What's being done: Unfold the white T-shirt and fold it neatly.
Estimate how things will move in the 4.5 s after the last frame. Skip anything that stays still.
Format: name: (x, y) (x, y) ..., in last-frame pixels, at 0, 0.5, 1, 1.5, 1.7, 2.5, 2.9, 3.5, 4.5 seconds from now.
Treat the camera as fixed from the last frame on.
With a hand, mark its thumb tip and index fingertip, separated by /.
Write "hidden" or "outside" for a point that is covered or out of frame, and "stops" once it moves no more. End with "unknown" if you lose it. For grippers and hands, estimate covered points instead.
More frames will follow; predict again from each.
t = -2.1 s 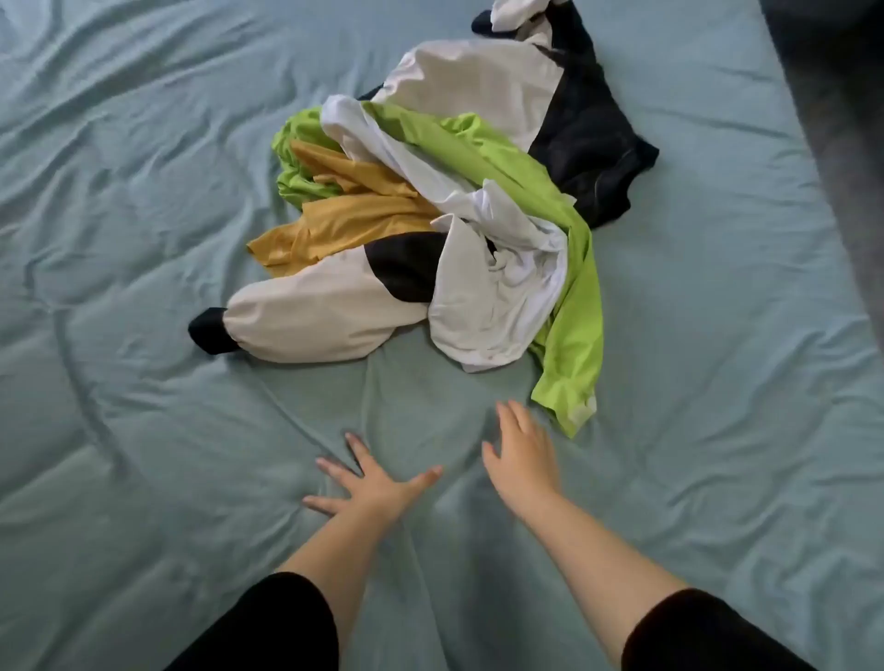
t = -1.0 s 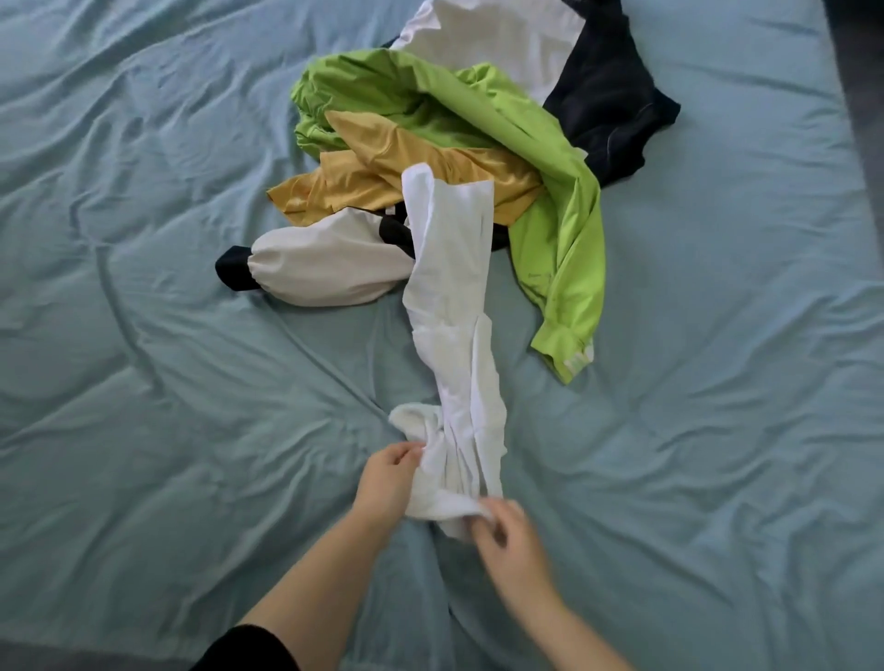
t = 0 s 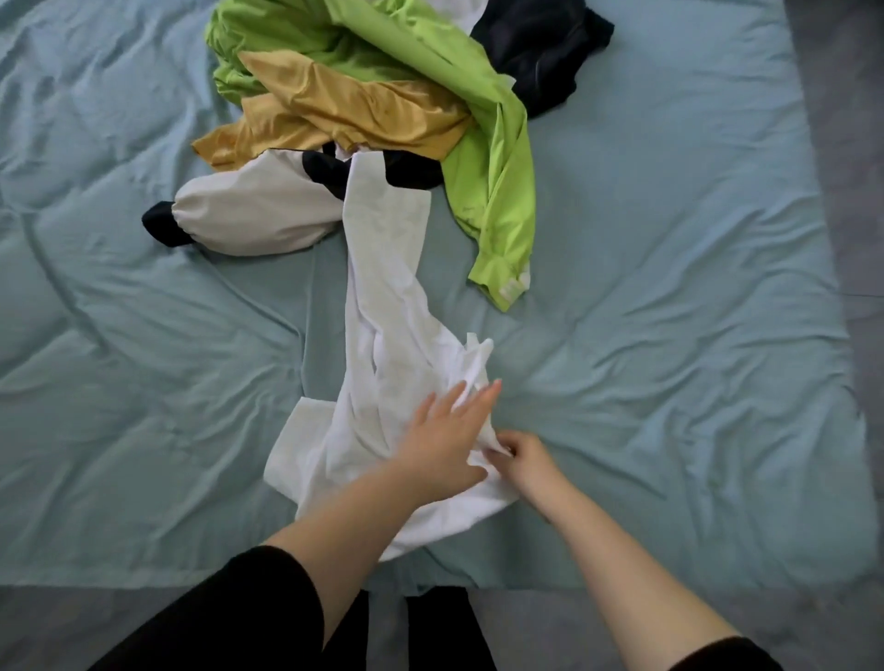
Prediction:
white T-shirt with red print: (391, 387) (393, 376) (371, 398) (377, 421) (385, 430) (433, 458) (423, 389) (413, 335) (432, 324)
left hand: (484, 460)/(494, 374) (437, 407)/(452, 417) (326, 384)/(339, 379) (299, 483)/(280, 509) (314, 501)/(306, 490) (259, 459)/(273, 490) (285, 383)/(285, 387) (298, 245)/(305, 241) (373, 378)/(363, 395)
right hand: (487, 453)/(488, 457) (459, 457)/(469, 459) (457, 428)/(452, 430) (534, 430)/(527, 404) (544, 443)/(526, 409) (585, 394)/(593, 428) (556, 354)/(561, 368) (509, 216)/(505, 222) (499, 372)/(500, 362)

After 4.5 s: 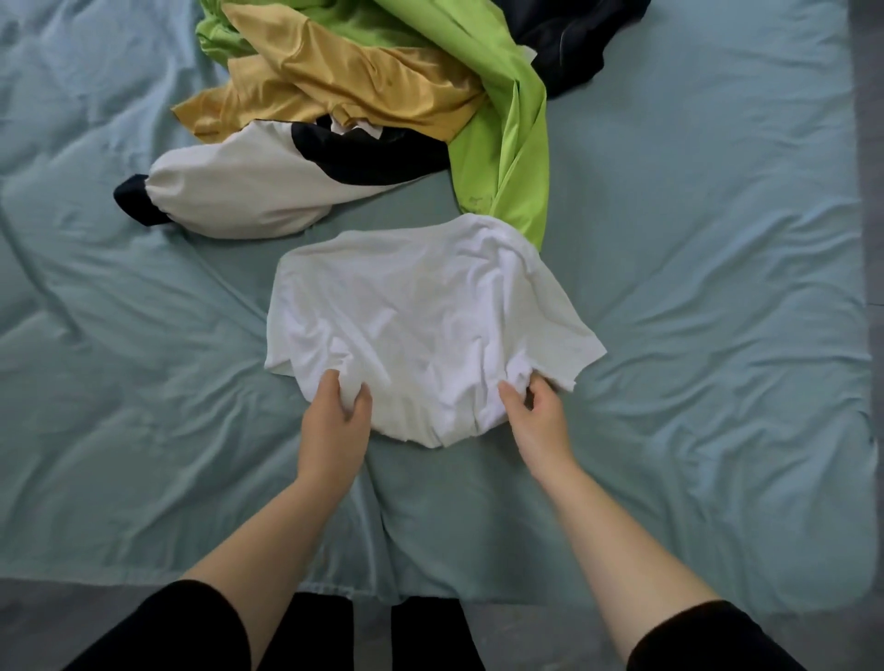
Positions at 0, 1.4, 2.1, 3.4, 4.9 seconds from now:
white T-shirt with red print: (428, 332) (410, 405) (405, 431) (399, 445) (401, 357)
left hand: (362, 385)/(350, 405) (323, 464)/(321, 476) (301, 474)/(298, 456) (354, 393)/(339, 355) (389, 334)/(386, 291)
right hand: (499, 384)/(500, 373) (510, 429)/(516, 455) (516, 458)/(534, 487) (490, 393)/(482, 383) (413, 342)/(409, 311)

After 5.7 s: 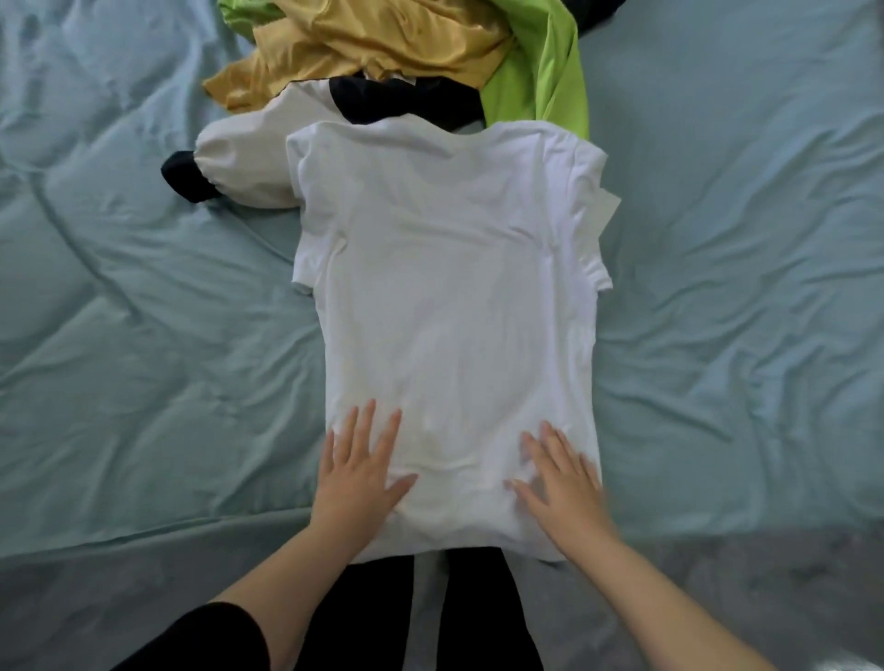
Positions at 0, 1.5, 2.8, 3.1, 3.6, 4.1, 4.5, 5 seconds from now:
white T-shirt with red print: (453, 332) (458, 376) (449, 348) (449, 348) (487, 333) (519, 291) (534, 311) (522, 297)
left hand: (415, 481)/(392, 420) (288, 568)/(268, 551) (462, 523)/(418, 441) (513, 445)/(480, 388) (616, 236)/(617, 204) (652, 184)/(647, 183) (673, 213)/(672, 211) (675, 190)/(678, 185)
right hand: (511, 478)/(524, 427) (625, 549)/(626, 538) (540, 514)/(535, 443) (596, 415)/(591, 400) (617, 279)/(610, 289) (624, 279)/(642, 278) (651, 298)/(661, 292) (624, 290)/(647, 283)

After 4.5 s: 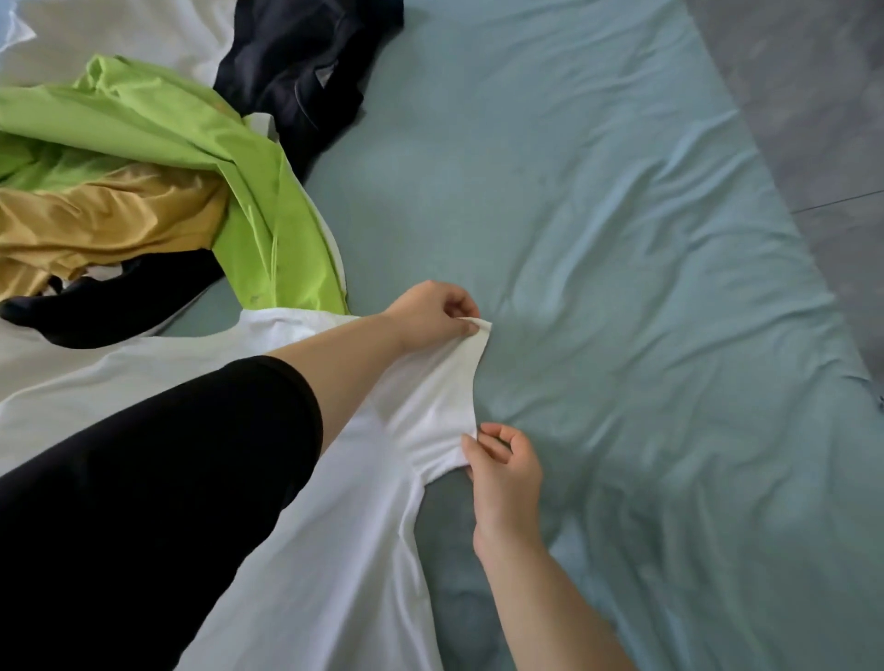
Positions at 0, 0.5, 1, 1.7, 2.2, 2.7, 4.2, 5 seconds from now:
white T-shirt with red print: (283, 526) (231, 533) (213, 571) (239, 564) (210, 565) (201, 596) (103, 567) (129, 581)
left hand: (470, 328)/(473, 323) (424, 326)/(429, 317) (256, 430)/(286, 433) (337, 334)/(327, 329) (389, 468)/(342, 390) (163, 524)/(167, 486) outside (24, 545)/outside
right hand: (467, 444)/(479, 432) (417, 452)/(449, 432) (424, 498)/(418, 497) (410, 525)/(394, 504) (391, 565)/(388, 478) (209, 569)/(236, 559) outside (79, 442)/(51, 485)

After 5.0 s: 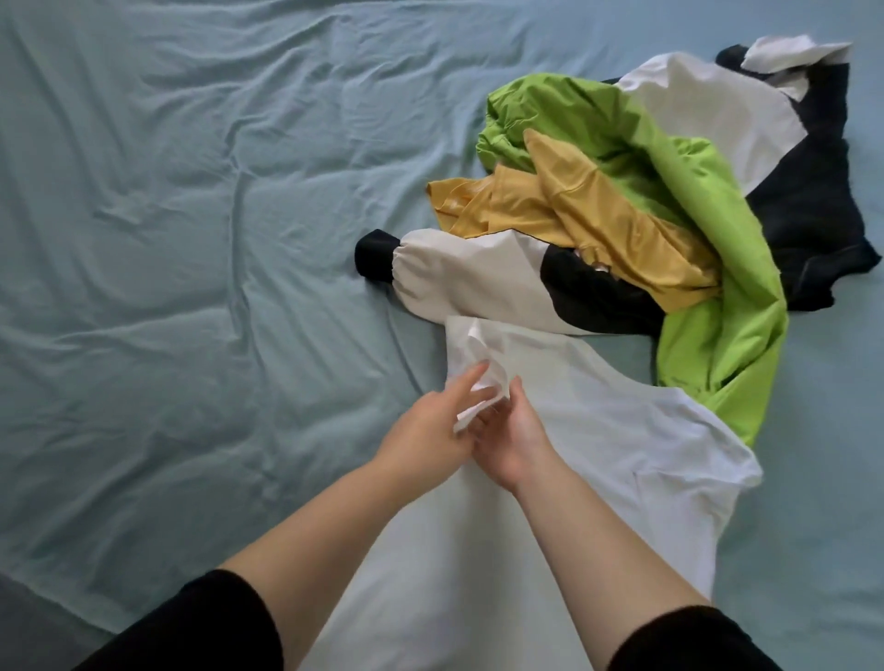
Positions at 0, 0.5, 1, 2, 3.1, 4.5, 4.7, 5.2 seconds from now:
white T-shirt with red print: (532, 533) (521, 538) (523, 534) (533, 569) (522, 586) (542, 557) (551, 533) (561, 495)
left hand: (466, 432)/(494, 360) (441, 442)/(466, 428) (445, 429)/(461, 420) (416, 649)/(438, 528) outside (469, 629)/(447, 607) (477, 531)/(457, 516) (517, 354)/(516, 364)
right hand: (512, 377)/(462, 385) (490, 363)/(492, 378) (550, 388)/(563, 394) (471, 660)/(502, 591) outside outside (706, 669)/outside (751, 490)/(741, 505)

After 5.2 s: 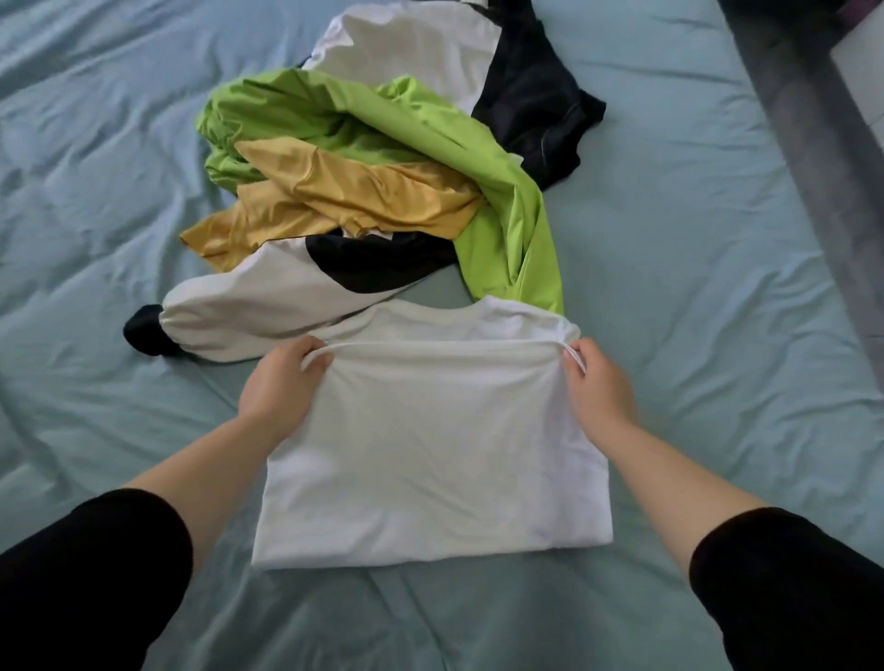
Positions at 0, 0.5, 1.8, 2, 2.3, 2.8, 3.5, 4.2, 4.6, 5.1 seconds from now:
white T-shirt with red print: (435, 443) (440, 417) (438, 417) (437, 416) (438, 417) (454, 530) (457, 532) (444, 516) (446, 500) (424, 548)
left hand: (326, 351)/(330, 359) (395, 358)/(398, 318) (293, 531)/(289, 562) (301, 514)/(303, 517) (284, 519)/(272, 530) outside outside/(417, 580) (616, 453)/(543, 423) (572, 453)/(548, 423) (442, 489)/(446, 456)
right hand: (567, 351)/(568, 366) (495, 349)/(491, 321) (563, 504)/(551, 512) (566, 480)/(556, 478) (572, 488)/(573, 484) (619, 614)/(620, 608) outside/(552, 591) (613, 614)/(612, 622) (616, 614)/(617, 620) outside/(490, 638)

